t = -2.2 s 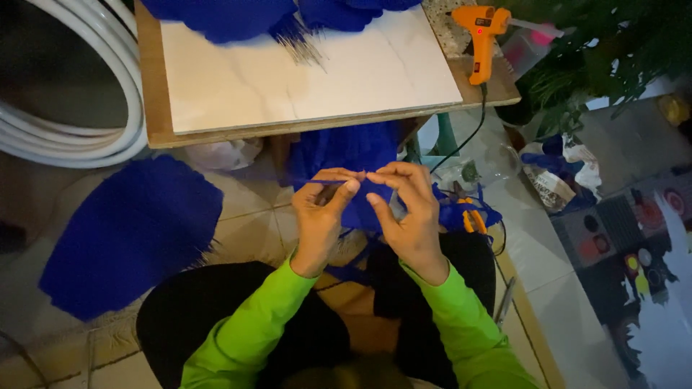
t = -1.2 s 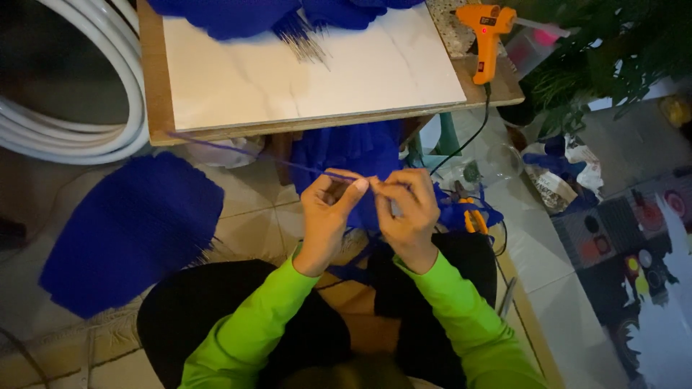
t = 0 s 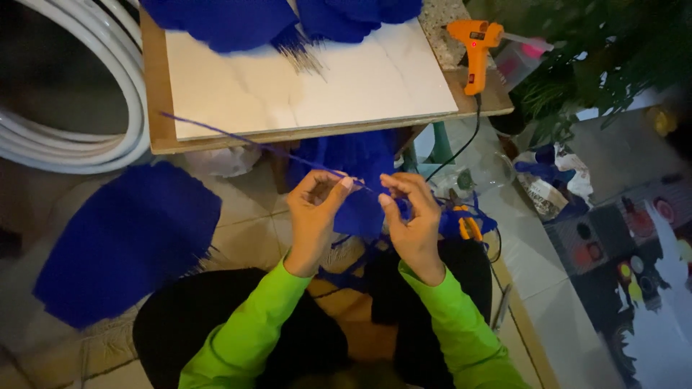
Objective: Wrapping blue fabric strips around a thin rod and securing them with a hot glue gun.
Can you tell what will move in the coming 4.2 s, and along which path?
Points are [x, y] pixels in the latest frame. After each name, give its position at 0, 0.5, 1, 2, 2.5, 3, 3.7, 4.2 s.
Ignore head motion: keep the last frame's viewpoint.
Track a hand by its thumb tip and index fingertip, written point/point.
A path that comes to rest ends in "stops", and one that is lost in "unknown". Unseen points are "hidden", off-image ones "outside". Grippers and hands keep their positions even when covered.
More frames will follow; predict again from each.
thin rod wrapped in blue fabric: [270, 149] [275, 146] [296, 127] [284, 142] [288, 142] [244, 156] [230, 163] [237, 202]
orange hot glue gun: [476, 45] [476, 45] [476, 45] [476, 45] [476, 45] [476, 45] [474, 115] [399, 214]
left hand: [352, 179]/[345, 183] [362, 185]/[356, 188] [367, 190]/[362, 191] [364, 189]/[361, 194] [369, 190]/[366, 197] [336, 170]/[336, 176] [307, 158]/[306, 159] [318, 165]/[315, 162]
right hand: [382, 192]/[381, 175] [372, 191]/[372, 186] [376, 189]/[377, 193] [381, 192]/[377, 194] [378, 194]/[379, 197] [478, 78]/[506, 64] [459, 123]/[454, 123] [378, 221]/[384, 239]

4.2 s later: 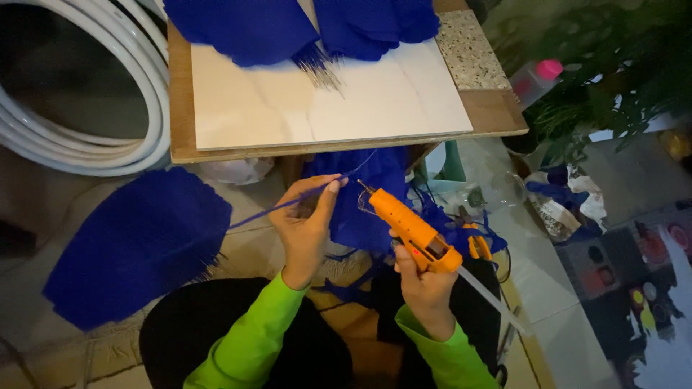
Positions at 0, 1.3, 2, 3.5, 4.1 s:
thin rod wrapped in blue fabric: [257, 216] [268, 237] [272, 242] [280, 205] [288, 212]
orange hot glue gun: [416, 233] [420, 230] [422, 235] [463, 221] [539, 58]
left hand: [337, 182]/[334, 179] [351, 196]/[349, 186] [355, 197]/[352, 188] [358, 191]/[354, 192] [363, 197]/[361, 188]
right hand: [394, 239]/[400, 256] [401, 244]/[415, 237] [401, 250]/[416, 239] [448, 233]/[434, 230] [518, 75]/[517, 71]

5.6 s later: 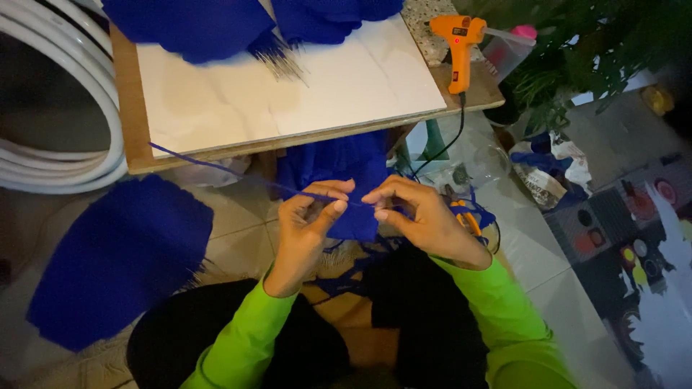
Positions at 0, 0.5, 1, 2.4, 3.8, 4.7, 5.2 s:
thin rod wrapped in blue fabric: [263, 182] [260, 182] [258, 179] [256, 200] [259, 199] [271, 191] [275, 195]
left hand: [347, 200]/[347, 204] [345, 200]/[346, 206] [353, 204]/[352, 207] [341, 191]/[336, 203] [349, 198]/[344, 204] [357, 204]/[357, 206] [366, 211]/[362, 215]
right hand: [374, 214]/[365, 202] [380, 209]/[368, 202] [381, 213]/[365, 209] [379, 231]/[352, 235] [413, 213]/[414, 220] [452, 271]/[430, 272] [387, 223]/[386, 213]

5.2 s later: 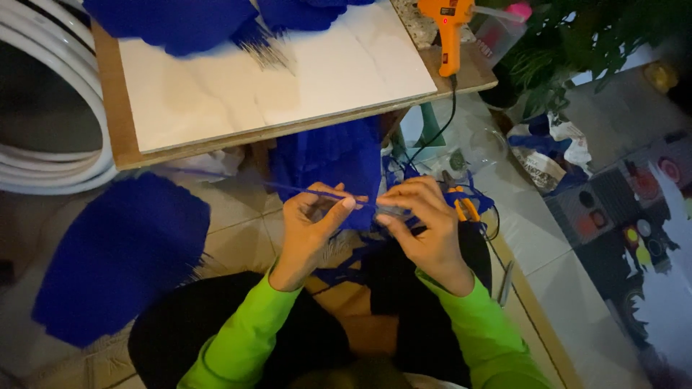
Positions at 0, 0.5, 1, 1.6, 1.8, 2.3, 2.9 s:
thin rod wrapped in blue fabric: [265, 185] [264, 203] [262, 203] [266, 203] [265, 201] [261, 184] [260, 173]
left hand: [358, 198]/[355, 202] [352, 198]/[347, 216] [354, 195]/[356, 208] [360, 207]/[358, 209] [361, 208]/[359, 210] [353, 199]/[349, 211] [351, 207]/[348, 207]
right hand: [379, 209]/[378, 199] [384, 193]/[371, 207] [377, 232]/[379, 218] [379, 214]/[373, 203] [380, 207]/[372, 208] [379, 216]/[361, 205] [359, 292]/[364, 293]

